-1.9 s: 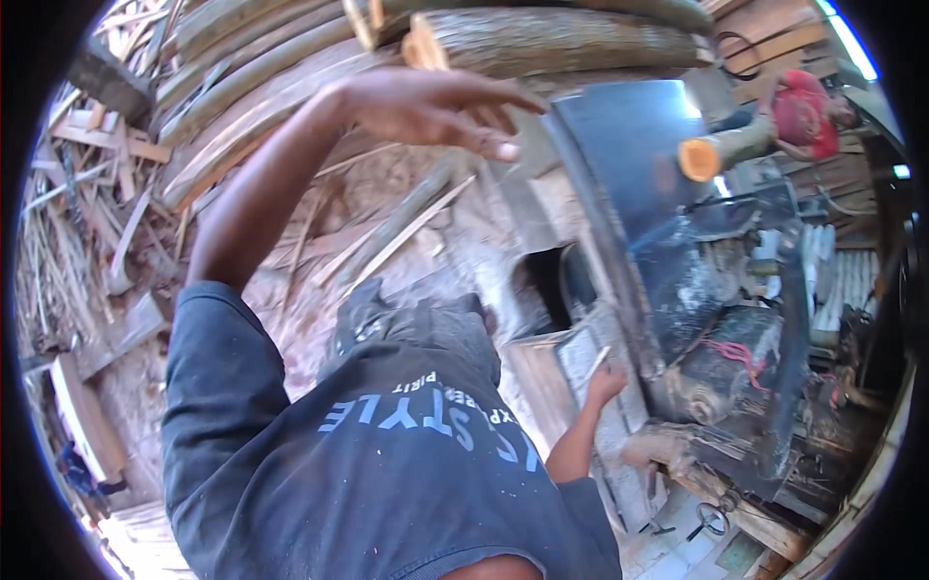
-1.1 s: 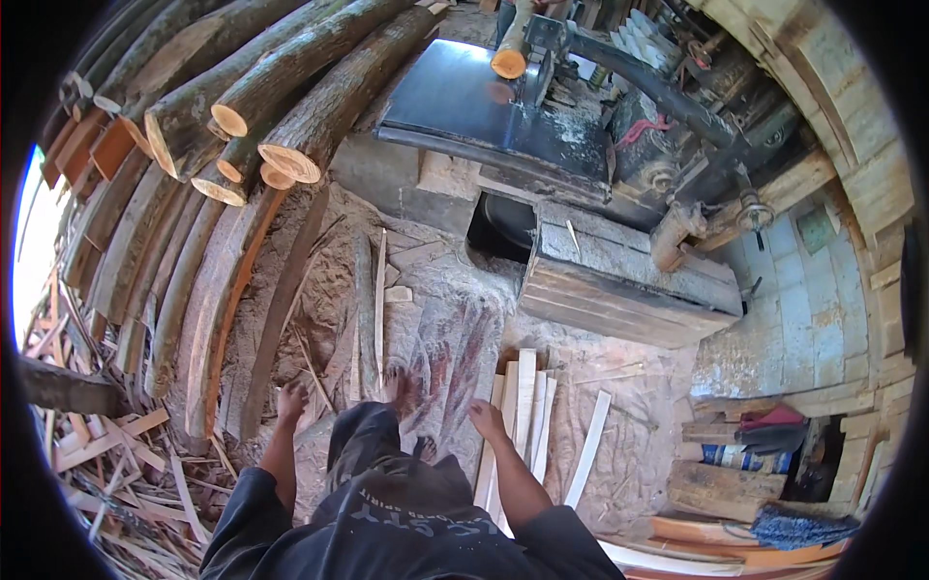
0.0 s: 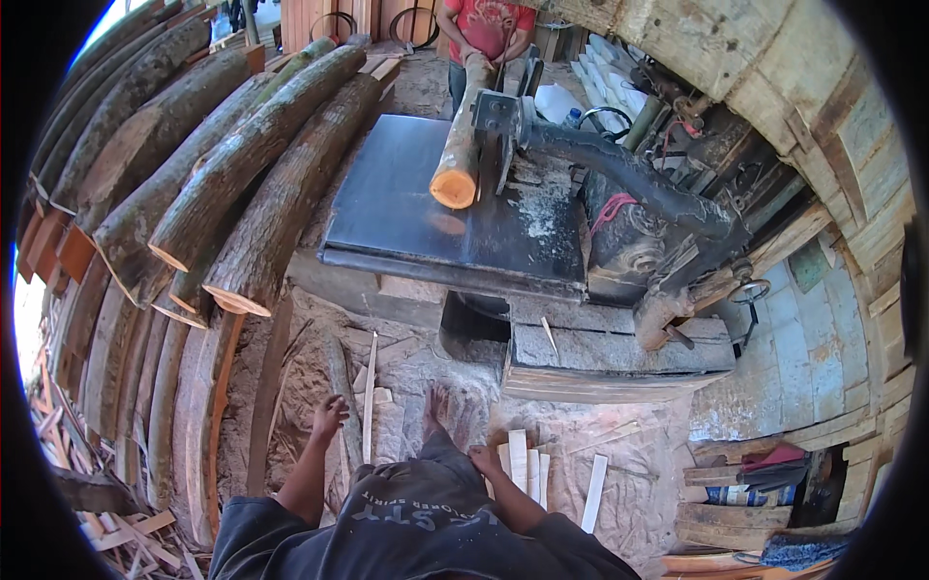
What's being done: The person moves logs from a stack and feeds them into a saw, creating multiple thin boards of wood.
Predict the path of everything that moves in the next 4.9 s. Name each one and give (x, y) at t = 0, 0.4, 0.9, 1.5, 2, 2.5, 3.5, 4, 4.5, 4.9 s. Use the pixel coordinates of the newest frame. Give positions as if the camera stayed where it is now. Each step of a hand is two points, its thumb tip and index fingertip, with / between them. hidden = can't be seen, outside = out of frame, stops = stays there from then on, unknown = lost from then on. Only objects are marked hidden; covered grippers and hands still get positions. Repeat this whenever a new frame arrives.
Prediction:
bark-covered log being sawn: (464, 133) (464, 133) (459, 183) (456, 211) (445, 260) (437, 323) (424, 473) (453, 270) (472, 145) (472, 145)
tapered pale wood slab: hidden hidden hidden hidden hidden hidden (482, 375) (484, 328) (436, 332) outside
left hand: (342, 400)/(342, 398) (384, 392)/(378, 400) (407, 248)/(425, 272) (392, 326)/(403, 331) (381, 373)/(390, 377) (376, 435)/(386, 436) (389, 521)/(422, 525) (353, 341)/(378, 341) (326, 290)/(341, 292) (333, 477)/(329, 473)
right hand: (468, 450)/(469, 450) (476, 370)/(475, 375) (476, 268)/(446, 278) (460, 336)/(440, 336) (453, 380)/(431, 383) (443, 439)/(424, 436) (477, 541)/(483, 523) (457, 356)/(508, 348) (442, 346)/(456, 330) (474, 579)/(491, 573)

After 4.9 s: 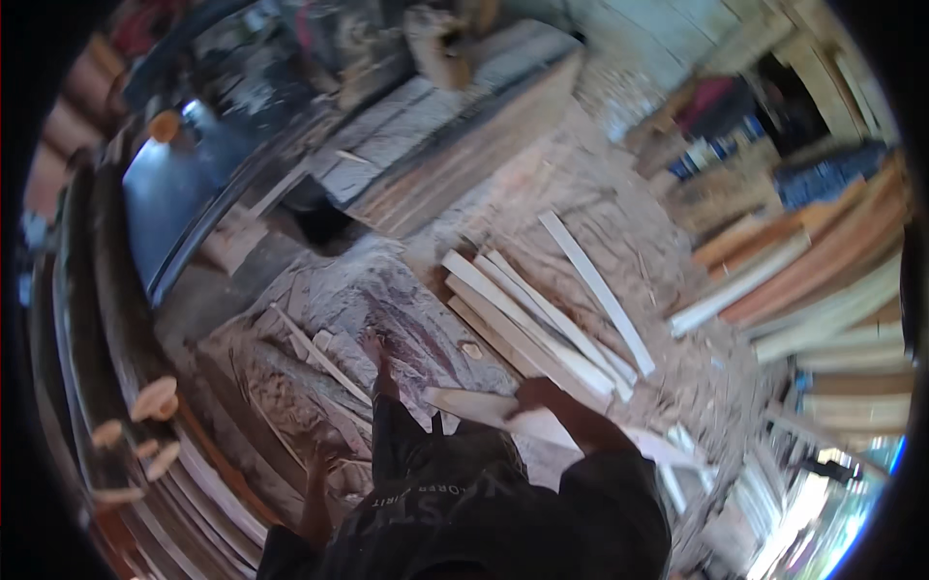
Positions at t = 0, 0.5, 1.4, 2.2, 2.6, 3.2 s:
bark-covered log being sawn: (163, 125) (163, 125) (163, 125) (163, 125) (130, 151) (163, 225)
left hand: (320, 444)/(323, 443) (419, 468)/(418, 465) (306, 383)/(319, 388) (200, 245)/(235, 242) (226, 263)/(237, 246) (280, 356)/(293, 334)
right hand: (510, 421)/(525, 400) (532, 385)/(534, 381) (398, 297)/(408, 299) (222, 160)/(239, 166) (229, 202)/(246, 213) (317, 310)/(305, 289)

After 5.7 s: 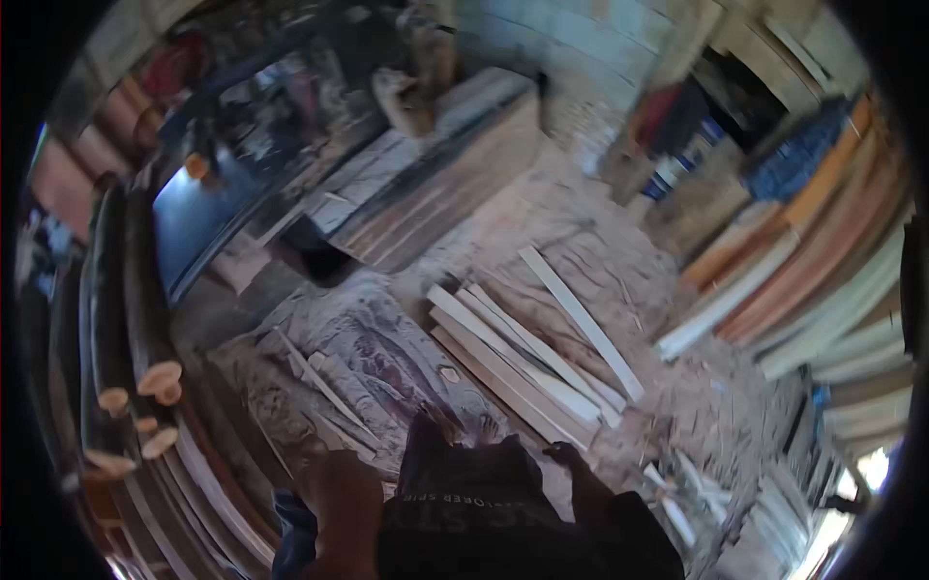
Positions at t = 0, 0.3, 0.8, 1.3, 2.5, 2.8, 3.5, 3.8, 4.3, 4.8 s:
bark-covered log being sawn: (196, 165) (196, 165) (196, 165) (196, 165) (212, 213) (218, 226) (248, 280) (270, 313) (249, 337) (147, 185)
long thin bark slab: hidden hidden hidden hidden hidden hidden hidden (253, 326) (241, 355) (229, 375)
left hand: outside outside (182, 331)/(184, 322) (276, 332)/(282, 346) (249, 299)/(267, 296) (262, 322)/(280, 318) (312, 386)/(328, 378) (339, 438)/(353, 425) (337, 455)/(354, 440) (335, 492)/(345, 489)
right hand: (557, 453)/(570, 446) (418, 331)/(419, 313) (409, 352)/(419, 354) (343, 284)/(348, 284) (256, 244)/(271, 255) (271, 268)/(285, 276) (327, 339)/(328, 334) (355, 394)/(359, 379) (349, 415)/(352, 400) (227, 324)/(238, 342)

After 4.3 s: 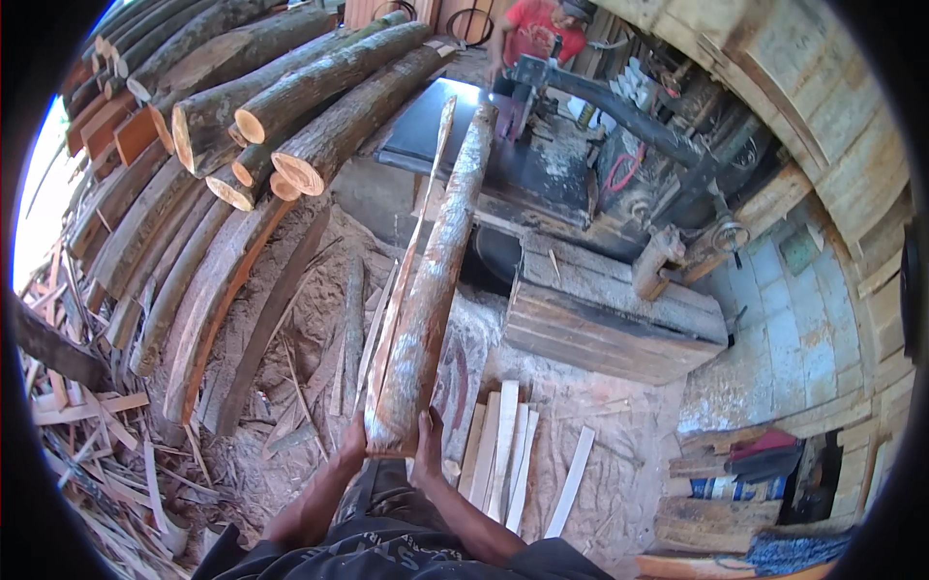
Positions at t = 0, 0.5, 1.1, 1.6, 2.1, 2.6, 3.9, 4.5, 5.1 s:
bark-covered log being sawn: (437, 275) (497, 78) (497, 78) (497, 78) (497, 78) (497, 78) (497, 78) (500, 103) (487, 131)
long thin bark slab: (405, 268) (368, 256) (288, 554) hidden hidden hidden hidden hidden hidden
left hand: (359, 408)/(380, 415) (319, 421)/(325, 427) (547, 496)/(556, 493) outside unknown
right hand: (425, 414)/(431, 403) (416, 232)/(399, 247) outside (369, 496)/(359, 489) (420, 352)/(426, 346) (477, 415)/(481, 418) (492, 277)/(493, 283) (492, 178)/(493, 192) (473, 229)/(471, 240)

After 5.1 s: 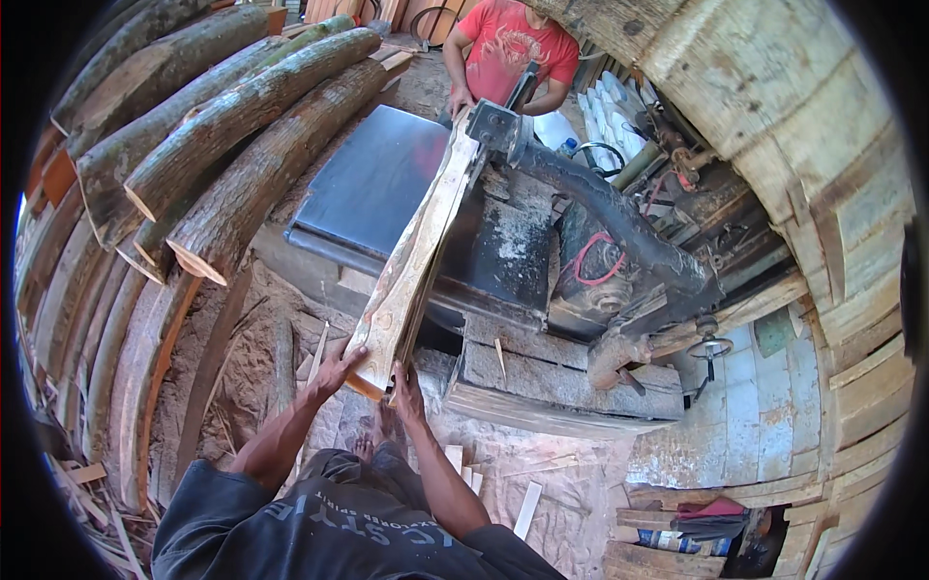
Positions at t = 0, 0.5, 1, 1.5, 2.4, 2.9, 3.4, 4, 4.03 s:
bark-covered log being sawn: (420, 249) (386, 341) (358, 415) (362, 489) (455, 184) stops
thin reddish board with a knot: hidden (413, 340) (394, 401) (408, 438) (426, 538) (445, 568) (445, 568) hidden hidden
left hand: (368, 352)/(356, 336) (332, 429)/(326, 405) (313, 502)/(319, 484) (333, 574)/(324, 541) (396, 490)/(387, 475) (276, 494)/(277, 488) (304, 459)/(302, 454) (341, 318)/(338, 318) (347, 309)/(344, 310)
right hand: (402, 365)/(402, 363) (379, 439)/(385, 429) (362, 506)/(372, 487) (402, 579)/(393, 568) outside (404, 553)/(407, 549) (414, 498)/(416, 496) (438, 342)/(438, 340) (439, 330)/(440, 328)

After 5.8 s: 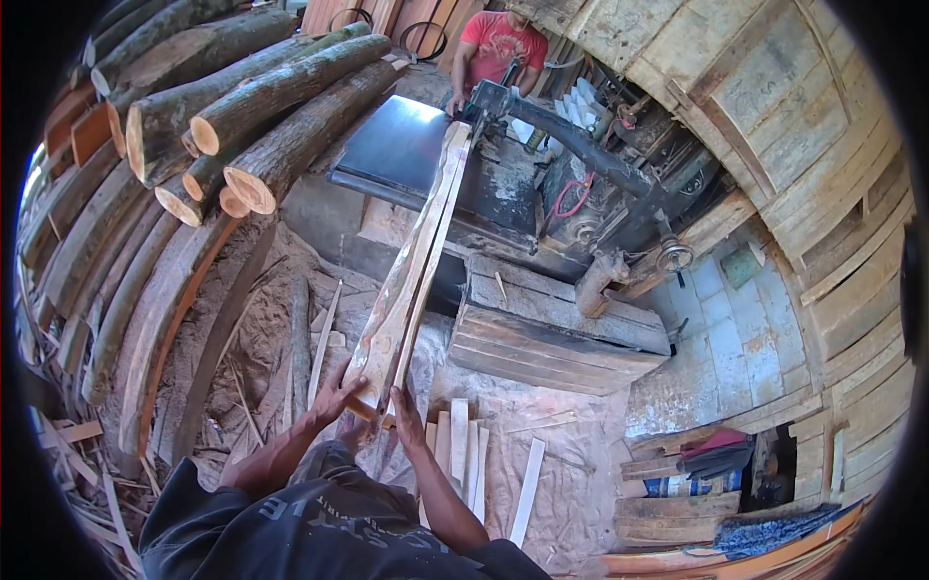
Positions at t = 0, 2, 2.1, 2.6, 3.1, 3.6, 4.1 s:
bark-covered log being sawn: (411, 268) (475, 137) (475, 137) (475, 137) (455, 152) (443, 178) (431, 236)
thin pale sawn board: (430, 273) (463, 437) stops
left hand: (366, 381)/(354, 359) (322, 377)/(319, 378) (323, 373)/(320, 373) (374, 276)/(368, 279) (426, 222)/(410, 219) (405, 278)/(387, 270) (385, 349)/(369, 329)
right hand: (400, 388)/(403, 380) (432, 431)/(429, 440) (431, 424)/(427, 434) (448, 262)/(447, 265) (436, 228)/(432, 232) (417, 279)/(417, 280) (397, 351)/(399, 342)

